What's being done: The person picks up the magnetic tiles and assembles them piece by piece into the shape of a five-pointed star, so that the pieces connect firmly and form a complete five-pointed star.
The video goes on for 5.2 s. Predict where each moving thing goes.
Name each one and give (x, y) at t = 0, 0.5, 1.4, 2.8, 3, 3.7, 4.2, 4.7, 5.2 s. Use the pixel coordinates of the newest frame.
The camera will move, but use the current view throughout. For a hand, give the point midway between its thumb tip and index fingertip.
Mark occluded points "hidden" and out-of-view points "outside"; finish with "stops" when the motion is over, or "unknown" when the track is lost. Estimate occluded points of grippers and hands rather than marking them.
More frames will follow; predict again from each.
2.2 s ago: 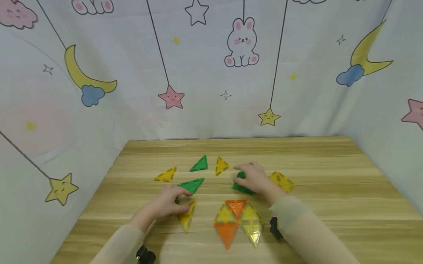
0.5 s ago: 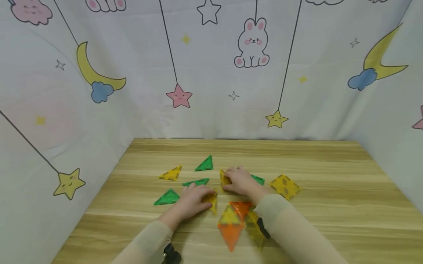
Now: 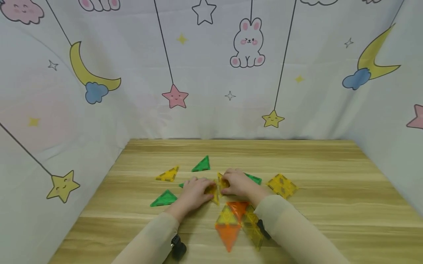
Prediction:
yellow triangular magnetic tile: (213, 191) (216, 186) (216, 185) (209, 184) stops
yellow triangular magnetic tile: (222, 183) (222, 184) (222, 184) (213, 183) stops
green triangular magnetic tile: (182, 186) (182, 186) (182, 186) (189, 184) (188, 184) (185, 182) (186, 177) stops
green triangular magnetic tile: (202, 164) (202, 164) (202, 164) (201, 165) (201, 165) (200, 172) (198, 178) stops
left hand: (212, 189) (213, 183) (213, 182) (187, 185) (186, 184) (181, 179) (184, 177) (187, 177) (182, 174)
right hand: (217, 184) (217, 185) (217, 185) (198, 166) (196, 165) (200, 169) (195, 174) (194, 175) (191, 174)

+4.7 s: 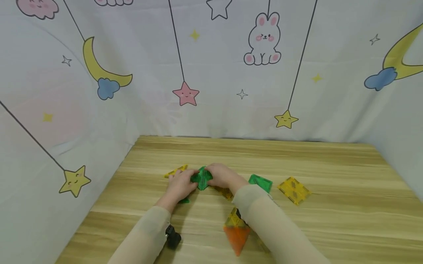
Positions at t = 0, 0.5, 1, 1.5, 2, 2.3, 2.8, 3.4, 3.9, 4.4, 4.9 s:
yellow triangular magnetic tile: (176, 170) (176, 170) (179, 173) (178, 177) (174, 179) (174, 183) (177, 198) (178, 203) (182, 207) stops
green triangular magnetic tile: (185, 201) (185, 201) (185, 201) (174, 201) (181, 209) (195, 212) (201, 214) (198, 211) (195, 211) (195, 210) (201, 206)
left hand: (196, 177) (191, 173) (177, 172) (173, 177) (167, 177) (166, 183) (170, 191) (176, 197) (180, 201) (182, 202) (186, 194)
right hand: (203, 175) (200, 174) (183, 189) (178, 204) (183, 205) (190, 209) (196, 208) (193, 204) (191, 203) (190, 203) (204, 191)

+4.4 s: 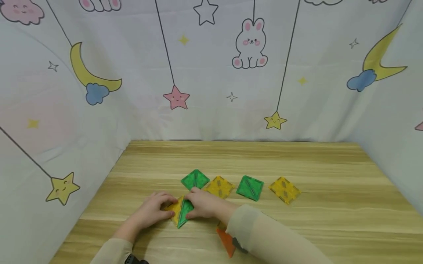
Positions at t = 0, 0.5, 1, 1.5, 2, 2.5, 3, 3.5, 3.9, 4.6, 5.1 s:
orange and yellow magnetic tile assembly: (227, 238) (227, 238) (227, 238) (227, 238) (227, 238) (227, 238) (247, 224) stops
left hand: (174, 206) (178, 198) (205, 206) (218, 218) (221, 222) (221, 225) (221, 224) (220, 224) (220, 224) (219, 224) (223, 218)
right hand: (182, 206) (196, 194) (235, 202) (256, 215) (261, 226) (259, 226) (258, 227) (256, 222) (252, 212) (243, 206) (245, 205)

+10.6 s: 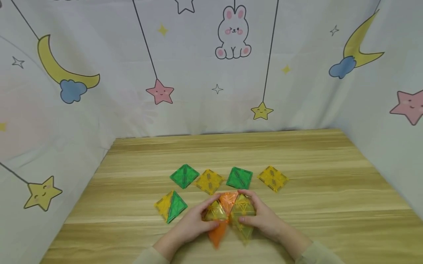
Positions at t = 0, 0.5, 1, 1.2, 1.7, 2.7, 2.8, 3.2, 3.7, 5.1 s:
right hand: (234, 202) (234, 201) (232, 203) (232, 203) (230, 203) (227, 205) (227, 205) (226, 205) (229, 203) (229, 210)

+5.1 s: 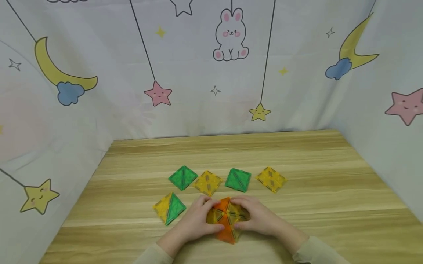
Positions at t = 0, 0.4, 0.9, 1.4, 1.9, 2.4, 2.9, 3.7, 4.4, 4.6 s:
left hand: (220, 212) (221, 214) (218, 197) (205, 183) (207, 180) (236, 172) (260, 173) (255, 180) stops
right hand: (227, 211) (227, 212) (232, 199) (226, 182) (223, 178) (246, 173) (272, 175) (267, 184) (267, 181) (268, 179)

